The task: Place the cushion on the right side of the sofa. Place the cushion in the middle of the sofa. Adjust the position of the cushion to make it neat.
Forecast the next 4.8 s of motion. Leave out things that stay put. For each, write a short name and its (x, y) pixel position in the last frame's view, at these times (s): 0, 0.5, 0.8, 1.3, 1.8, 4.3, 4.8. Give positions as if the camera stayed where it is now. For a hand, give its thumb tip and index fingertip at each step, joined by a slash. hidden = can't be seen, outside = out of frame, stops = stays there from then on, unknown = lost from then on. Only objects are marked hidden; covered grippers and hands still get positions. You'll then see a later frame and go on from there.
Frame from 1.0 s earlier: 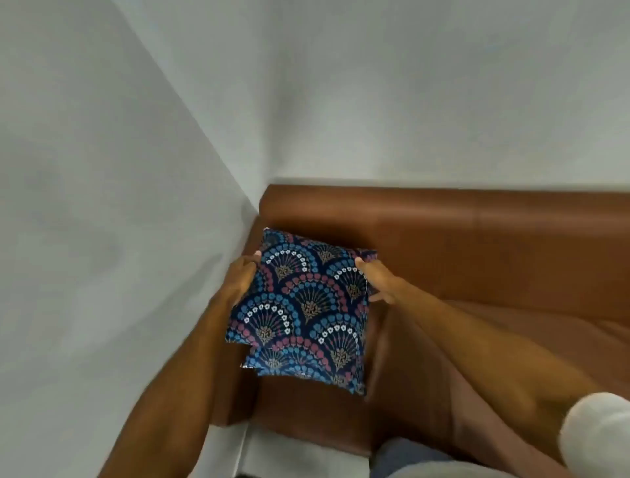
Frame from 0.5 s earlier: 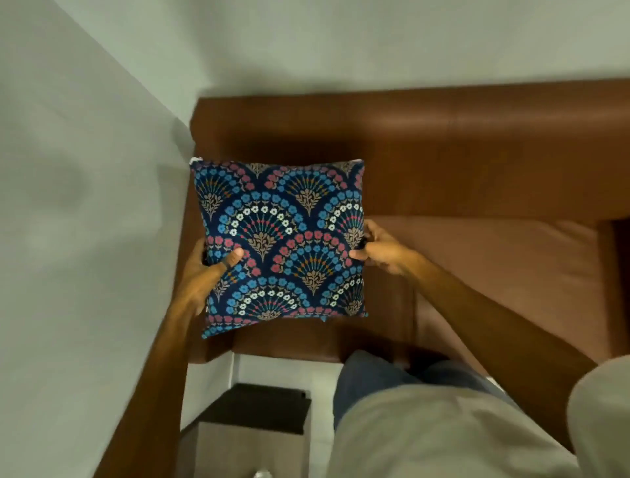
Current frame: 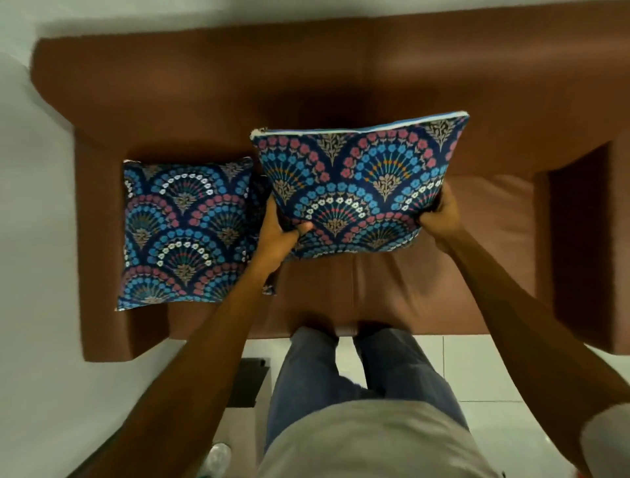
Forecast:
blue fan-patterned cushion: (356, 187) (360, 174) (360, 174) (360, 174) (360, 174) (360, 174) (370, 176)
blue fan-patterned cushion: (187, 233) (187, 233) (187, 233) (229, 246) (493, 211) (539, 172) (539, 172)
left hand: (310, 223)/(282, 188) (298, 211)/(275, 191) (164, 214)/(138, 219) (188, 261)/(165, 250) (464, 249)/(433, 210) (280, 221)/(256, 202) (340, 200)/(303, 164)
right hand: (417, 224)/(426, 186) (399, 212)/(410, 204) (281, 221)/(285, 224) (274, 244)/(285, 220) (566, 239)/(566, 201) (378, 200)/(408, 198) (408, 182)/(436, 158)

